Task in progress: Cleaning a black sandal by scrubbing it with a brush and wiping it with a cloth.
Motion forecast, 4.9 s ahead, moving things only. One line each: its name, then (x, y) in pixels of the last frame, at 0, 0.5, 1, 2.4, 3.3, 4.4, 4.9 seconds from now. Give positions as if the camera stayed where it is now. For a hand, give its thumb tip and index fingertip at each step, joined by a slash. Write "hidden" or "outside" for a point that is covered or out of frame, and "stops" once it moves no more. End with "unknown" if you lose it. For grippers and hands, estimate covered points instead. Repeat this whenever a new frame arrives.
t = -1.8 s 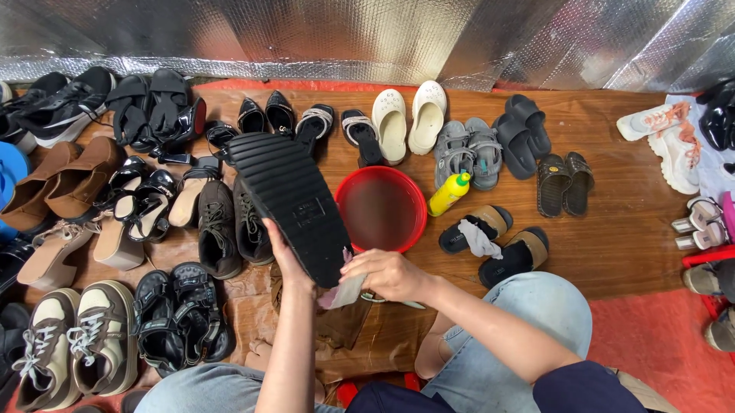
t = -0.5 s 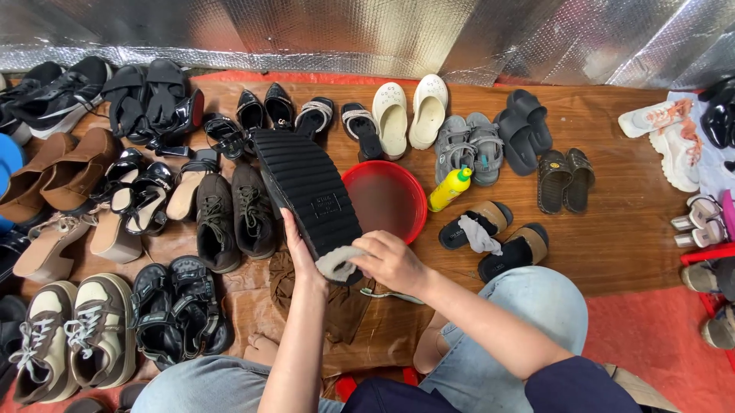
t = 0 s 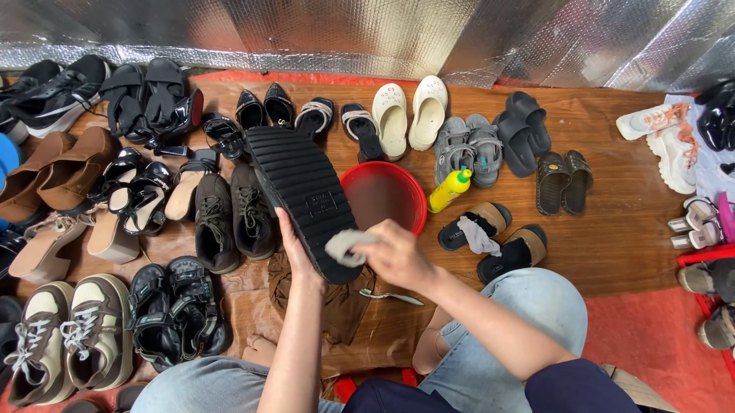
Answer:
black slide sandal: (303, 201) (296, 202) (306, 219) (312, 197) (325, 211) (320, 194) (330, 195)
grey rag: (349, 245) (379, 227) (340, 271) (366, 287) (353, 325) stops
white and lilac cloth: (479, 235) (479, 235) (479, 235) (479, 235) (464, 241) (360, 195) (356, 214)
left hand: (276, 205)/(305, 194) (265, 209)/(296, 195) (277, 226)/(302, 212) (328, 215)/(293, 194) (322, 213)/(292, 208) (314, 215)/(290, 201) (323, 215)/(300, 199)
right hand: (368, 247)/(355, 250) (388, 224)/(382, 229) (340, 277)/(338, 258) (365, 274)/(363, 251) (468, 245)/(475, 245) (333, 244)/(321, 217) (366, 257)/(331, 251)

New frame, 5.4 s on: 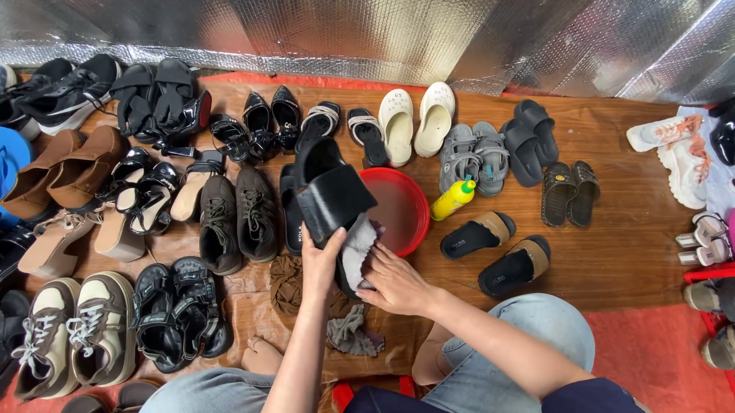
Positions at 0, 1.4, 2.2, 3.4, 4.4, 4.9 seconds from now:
black slide sandal: (334, 206) (329, 218) (359, 227) (374, 246) (360, 246) (396, 290)
white and lilac cloth: (359, 247) (392, 228) (374, 214) (395, 175) (380, 217) (409, 208)
left hand: (345, 230)/(309, 212) (307, 226)/(296, 211) (369, 258)/(344, 220) (353, 242)/(355, 236) (333, 242)/(338, 239) (354, 249)/(372, 246)
right hand: (355, 295)/(363, 272) (415, 223)/(403, 226) (372, 233)/(370, 230) (411, 188)/(399, 169) (395, 219)/(386, 212) (406, 199)/(392, 192)

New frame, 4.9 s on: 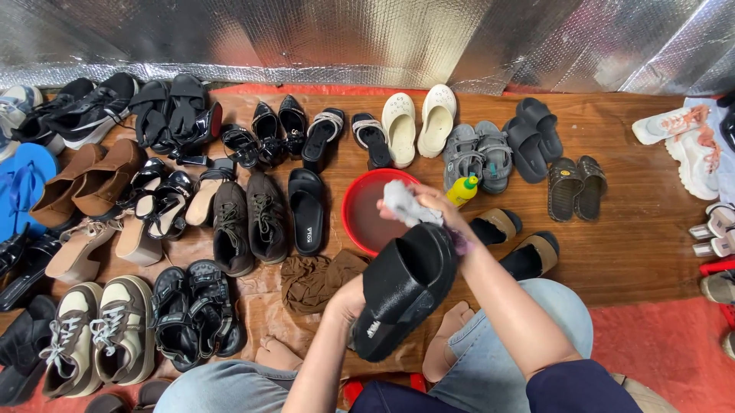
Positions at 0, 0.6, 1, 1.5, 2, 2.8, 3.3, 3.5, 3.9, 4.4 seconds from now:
black slide sandal: (404, 289) (406, 233) (340, 216) (295, 224) (318, 222) (344, 216) (375, 226) (337, 220) (338, 222) (348, 212)
white and lilac cloth: (411, 206) (425, 197) (370, 221) (346, 260) (353, 277) (356, 248) (403, 237) (360, 244) (384, 230) (363, 238)
left hand: (362, 250)/(380, 247) (376, 257)/(387, 241) (332, 233)/(343, 235) (280, 246)/(304, 227) (295, 229)/(319, 226) (318, 225)/(352, 228) (354, 247)/(373, 245) (317, 242)/(341, 239) (312, 238)/(340, 229) (325, 243)/(350, 236)
right hand: (406, 197)/(392, 191) (441, 166)/(433, 169) (382, 223)/(393, 241) (349, 275)/(349, 252) (364, 283)/(352, 268) (355, 270)/(347, 242) (363, 244)/(366, 247) (348, 285)/(342, 267) (406, 230)/(401, 217) (356, 270)/(353, 254)

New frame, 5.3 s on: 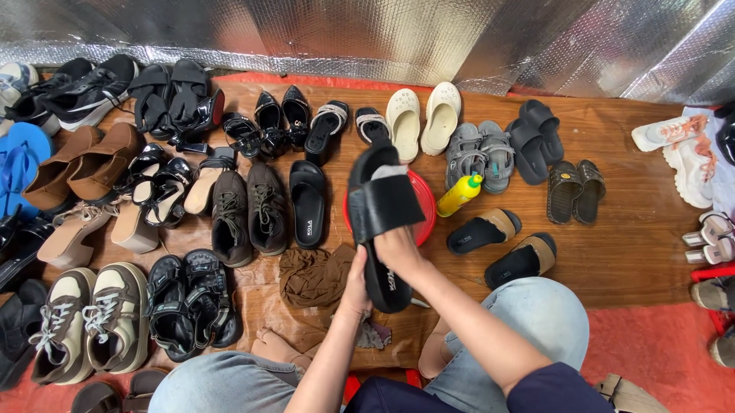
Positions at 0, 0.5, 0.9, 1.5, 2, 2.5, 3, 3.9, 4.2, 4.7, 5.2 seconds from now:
black slide sandal: (381, 220) (337, 202) (368, 222) (354, 214) (308, 216) (302, 216) (317, 216) (340, 219) (343, 222) (347, 226) (341, 220)
white and lilac cloth: (389, 172) (345, 237) (368, 165) (348, 169) (452, 235) (466, 246) stops
toothbrush: (418, 302) (418, 302) (418, 302) (418, 302) (418, 302) (418, 302) (385, 305) (387, 299) stops
yellow detergent bottle: (459, 195) (459, 195) (459, 195) (459, 195) (459, 195) (459, 195) (459, 195) (459, 195) (461, 188) (466, 151) (392, 179)
left hand: (355, 241)/(379, 237) (314, 230)/(340, 224) (348, 242)/(364, 234) (331, 239)/(355, 235) (289, 234)/(310, 223) (279, 232)/(309, 215) (311, 246)/(320, 235) (337, 239)/(326, 222) (341, 242)/(325, 222) (340, 230)/(326, 225) (335, 226)/(323, 222)
right hand: (361, 243)/(360, 233) (350, 274)/(343, 257) (355, 223)/(366, 238) (347, 237)/(351, 241) (456, 227)/(458, 226) (398, 314)/(400, 298) (412, 315)/(410, 303) (467, 231)/(456, 233) (487, 192)/(453, 194) (450, 178)/(456, 169) (364, 245)/(380, 209)

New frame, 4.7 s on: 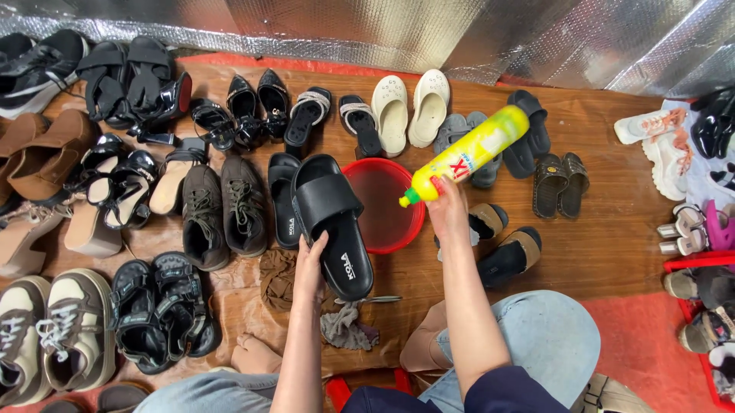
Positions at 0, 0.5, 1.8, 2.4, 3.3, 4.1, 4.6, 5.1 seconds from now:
black slide sandal: (332, 225) (326, 219) (307, 216) (288, 222) (292, 223) (325, 221) (332, 226) (325, 226)
toothbrush: (373, 299) (373, 299) (373, 299) (372, 269) (395, 235) (360, 264) (362, 260) (362, 277)
yellow detergent bottle: (469, 154) (391, 184) (448, 196) stops
left hand: (326, 231)/(310, 223) (320, 228)/(306, 221) (298, 226)/(288, 221) (280, 234)/(270, 228) (278, 235)/(270, 227) (308, 234)/(299, 222) (310, 235)/(303, 223) (295, 236)/(293, 225)
right hand: (442, 174)/(447, 164) (353, 249)/(370, 210) (374, 271)/(378, 273) (376, 273)/(378, 263) (401, 240)/(391, 247) (388, 249)/(389, 247) (379, 254)/(383, 253) (380, 267)/(387, 265)

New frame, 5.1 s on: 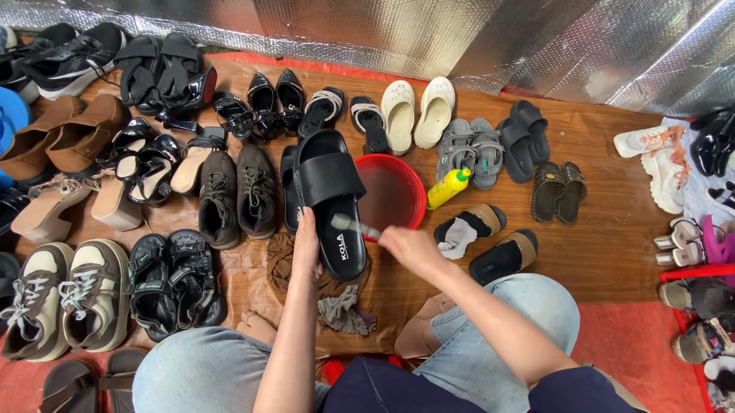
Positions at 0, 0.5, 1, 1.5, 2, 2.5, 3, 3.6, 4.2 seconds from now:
toothbrush: (363, 228) (354, 226) (357, 241) (380, 208) (354, 235) (366, 221) (362, 235) (376, 211) (374, 218)
right hand: (381, 241)/(387, 241) (374, 242)/(381, 242) (380, 249)/(387, 247) (395, 223)/(400, 222) (375, 247)/(377, 240) (386, 235)/(387, 230) (383, 245)/(388, 245) (394, 225)/(395, 222) (395, 230)/(396, 227)

